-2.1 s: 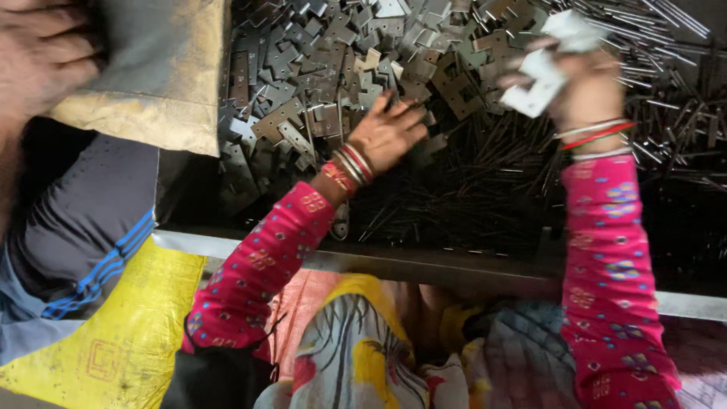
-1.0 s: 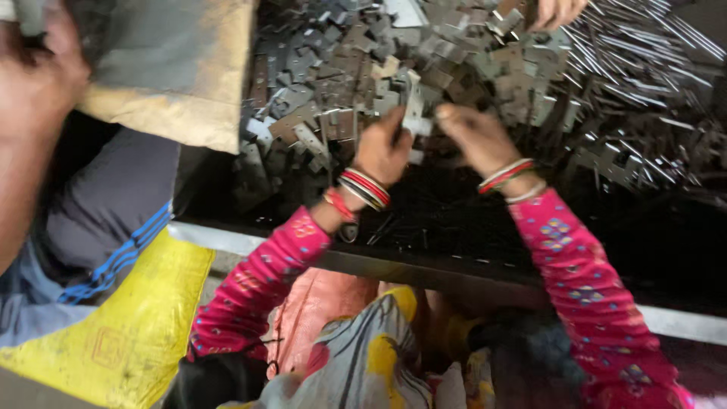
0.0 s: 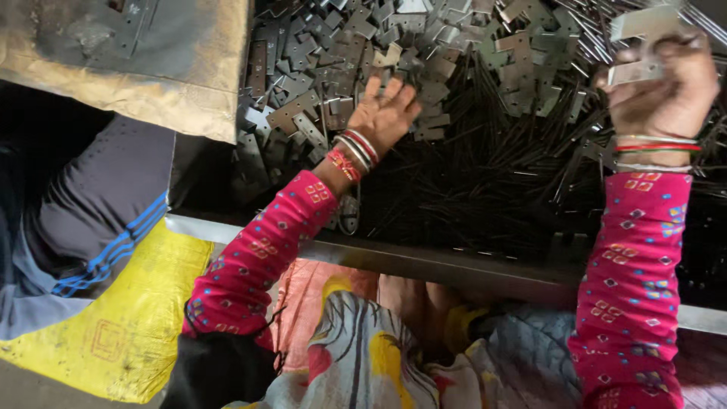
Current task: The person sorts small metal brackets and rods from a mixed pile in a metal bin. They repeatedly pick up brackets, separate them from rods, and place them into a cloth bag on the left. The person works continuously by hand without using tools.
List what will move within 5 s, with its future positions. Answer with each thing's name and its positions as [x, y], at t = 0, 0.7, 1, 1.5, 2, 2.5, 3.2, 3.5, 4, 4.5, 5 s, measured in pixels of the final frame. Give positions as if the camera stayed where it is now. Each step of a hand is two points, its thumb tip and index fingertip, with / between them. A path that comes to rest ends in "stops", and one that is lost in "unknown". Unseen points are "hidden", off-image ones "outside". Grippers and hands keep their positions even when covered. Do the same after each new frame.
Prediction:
notched metal hinge leaf: [641, 45] [454, 125] [558, 71] [416, 96] [365, 94] [276, 70] [153, 37] [153, 37] [153, 37] hidden hidden
small metal hinge leaf: hidden [398, 143] [384, 111] [410, 97] [359, 101] [265, 73] [138, 36] [138, 36] [138, 36] hidden hidden
notched metal hinge leaf: hidden hidden hidden hidden hidden [544, 83] [539, 103] [454, 151] [612, 88] [445, 99] [355, 43]
small metal hinge leaf: hidden hidden hidden hidden hidden hidden hidden [373, 99] [405, 111] [432, 106] [344, 50]
notched metal hinge leaf: [620, 155] [620, 155] [620, 155] [620, 155] [620, 155] [620, 155] [620, 155] [620, 155] [620, 155] [620, 155] [631, 143]
left hand: [404, 114]/[416, 103] [385, 148]/[390, 135] [363, 101]/[367, 87] [423, 151]/[407, 107] [357, 125]/[360, 89] [219, 31]/[205, 0] [393, 130]/[401, 122] [385, 133]/[394, 123] [405, 124]/[400, 106] [446, 131]/[435, 107] [324, 94]/[321, 54]
right hand: [670, 47]/[667, 44] [463, 138]/[463, 117] [533, 75]/[537, 63] [431, 114]/[422, 105] [516, 98]/[542, 87] [574, 65]/[584, 57] [552, 55]/[527, 71] [453, 164]/[472, 154] [641, 51]/[617, 51] [488, 88]/[465, 97] [574, 140]/[602, 131]

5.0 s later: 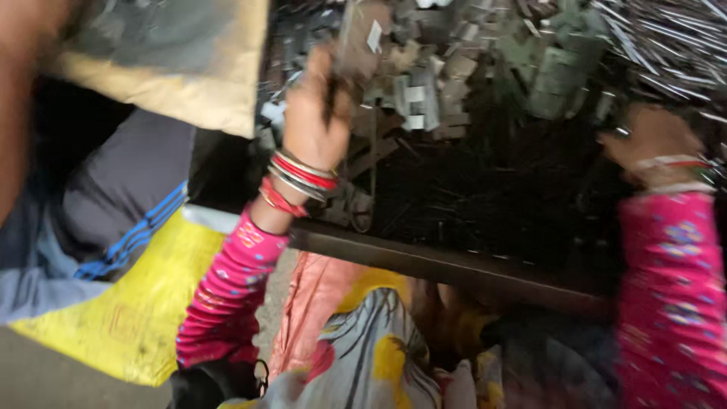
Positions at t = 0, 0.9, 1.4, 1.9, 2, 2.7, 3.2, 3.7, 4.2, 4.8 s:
notched metal hinge leaf: [363, 40] [132, 22] [132, 22] [132, 22] [132, 22] hidden hidden hidden hidden hidden
notched metal hinge leaf: [653, 142] [672, 126] [623, 123] [592, 117] [689, 97] [437, 90] hidden hidden hidden hidden
small metal hinge leaf: hidden hidden hidden [408, 117] [394, 90] [423, 95] hidden hidden hidden hidden
notched metal hinge leaf: hidden hidden hidden hidden hidden hidden hidden [656, 166] [496, 170] [650, 150]
left hand: [333, 91]/[330, 52] [370, 110]/[390, 88] [412, 126]/[424, 122] [397, 96]/[405, 100] [393, 98]/[382, 73] [408, 124]/[407, 92] [171, 41]/[160, 32] [427, 139]/[439, 124] [418, 149]/[438, 114] [400, 95]/[403, 95]
right hand: [593, 139]/[623, 130] [661, 153]/[682, 144] [588, 144]/[592, 137] [553, 123]/[565, 118] [635, 100]/[632, 95] [522, 190]/[529, 170] [555, 226]/[559, 206] [685, 160]/[672, 152] [511, 182]/[510, 168] [639, 139]/[615, 139]

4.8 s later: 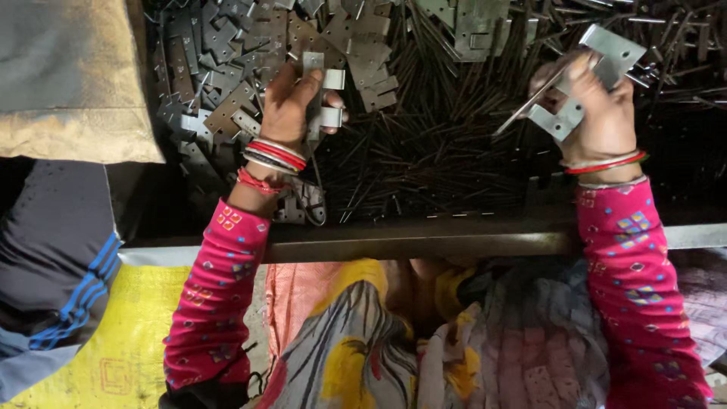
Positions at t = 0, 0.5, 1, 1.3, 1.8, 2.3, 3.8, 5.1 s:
notched metal hinge leaf: [586, 82] [423, 121] [410, 124] [404, 128] [387, 101] hidden hidden hidden
small metal hinge leaf: [321, 95] [412, 141] [402, 145] [399, 144] [380, 113] hidden hidden hidden
notched metal hinge leaf: hidden hidden hidden [564, 124] [631, 104] [512, 164] [510, 131] hidden
left hand: [318, 75]/[323, 74] [407, 150]/[408, 110] [392, 148]/[401, 114] [391, 149]/[398, 116] [363, 136]/[362, 99] [55, 63]/[22, 55] [317, 97]/[324, 94] [270, 94]/[270, 63]
right hand: [572, 73]/[550, 77] [456, 153]/[457, 118] [550, 183]/[541, 162] [606, 120]/[609, 112] [652, 95]/[558, 103] [506, 177]/[516, 158] [493, 126]/[474, 118] [548, 154]/[549, 140]

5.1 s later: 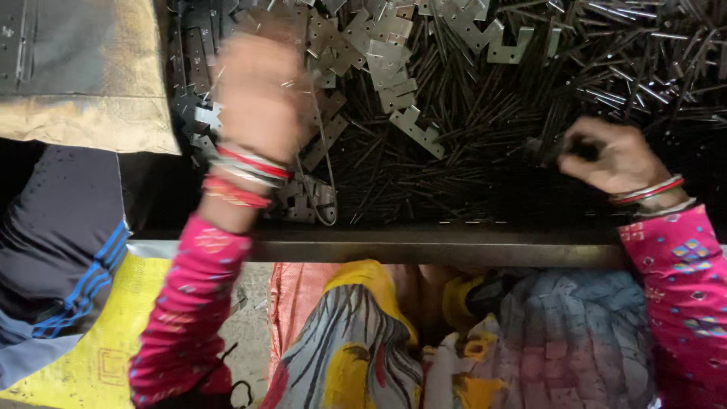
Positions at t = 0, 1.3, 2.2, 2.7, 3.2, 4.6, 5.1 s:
notched metal hinge leaf: [418, 130] [418, 123] [421, 107] [441, 111] [442, 94] [394, 93] [208, 75]
small metal hinge leaf: hidden [367, 100] [415, 115] [438, 117] [440, 99] [384, 104] [193, 82]
left hand: [285, 93]/[286, 61] [357, 101]/[361, 90] [406, 136]/[407, 104] [413, 143]/[418, 111] [412, 134]/[416, 102] [379, 119]/[374, 79] [84, 70]/[78, 61]
right hand: [561, 162]/[563, 148] [433, 122]/[426, 112] [475, 162]/[468, 136] [519, 196]/[526, 185] [495, 204]/[495, 188] [460, 200]/[460, 184] [470, 192]/[465, 174]

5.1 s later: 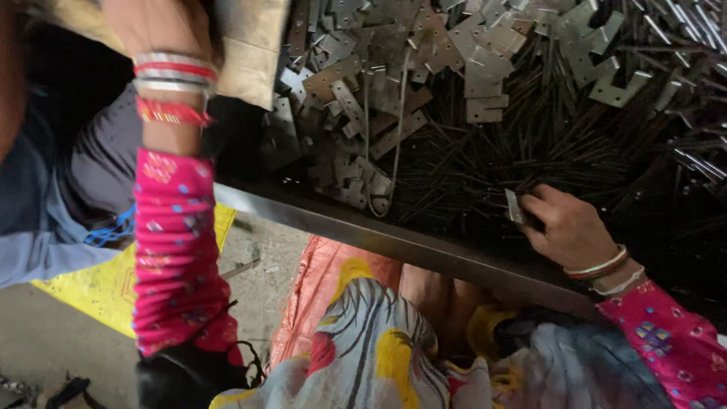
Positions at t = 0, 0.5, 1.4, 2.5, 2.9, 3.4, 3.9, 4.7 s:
notched metal hinge leaf: [307, 38] outside outside hidden hidden hidden hidden hidden
small metal hinge leaf: [292, 41] outside outside hidden hidden hidden hidden hidden
notched metal hinge leaf: [515, 207] [553, 188] [678, 178] [458, 83] [323, 47] outside outside hidden
notched metal hinge leaf: hidden hidden hidden hidden [475, 86] [493, 69] [477, 91] [449, 130]
left hand: [175, 2]/outside [470, 101]/[497, 82] [440, 118]/[442, 101] [419, 112]/[425, 92] outside [407, 97]/[404, 75] [304, 93]/[282, 35] [393, 131]/[393, 113]
right hand: [522, 222]/[522, 203] [532, 199]/[536, 185] [651, 166]/[644, 165] [490, 131]/[489, 115] [450, 136]/[449, 110] [483, 97]/[499, 77] [466, 99]/[468, 102] [455, 149]/[457, 134]

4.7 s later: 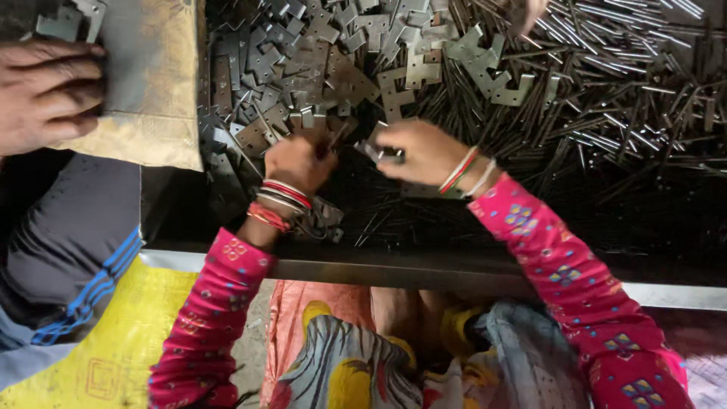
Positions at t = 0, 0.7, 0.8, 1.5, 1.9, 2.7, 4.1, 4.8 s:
notched metal hinge leaf: [381, 148] [442, 107] [416, 116] [227, 94] [92, 78] [92, 78] hidden hidden
small metal hinge leaf: [324, 134] [335, 125] [358, 123] hidden hidden hidden hidden hidden
notched metal hinge leaf: [378, 147] [378, 147] [378, 147] [378, 147] [373, 143] [483, 93] [337, 112] [309, 102]
small metal hinge leaf: hidden hidden hidden hidden hidden [334, 114] [341, 116] [320, 104]
notched metal hinge leaf: [395, 93] [395, 93] [395, 93] [395, 93] [395, 93] [395, 93] [387, 92] [434, 92]
left hand: [329, 158]/[325, 142] [325, 138]/[329, 111] [360, 142]/[351, 111] [92, 48]/[81, 50] [323, 132]/[320, 129] [327, 135]/[334, 114] [340, 135]/[329, 105] [307, 134]/[303, 92]
right hand: [385, 164]/[384, 150] [420, 102]/[407, 101] [400, 110]/[386, 107] [421, 157]/[402, 139] [418, 168]/[403, 145] [535, 37]/[490, 55] [392, 134]/[385, 110] [452, 77]/[466, 63]

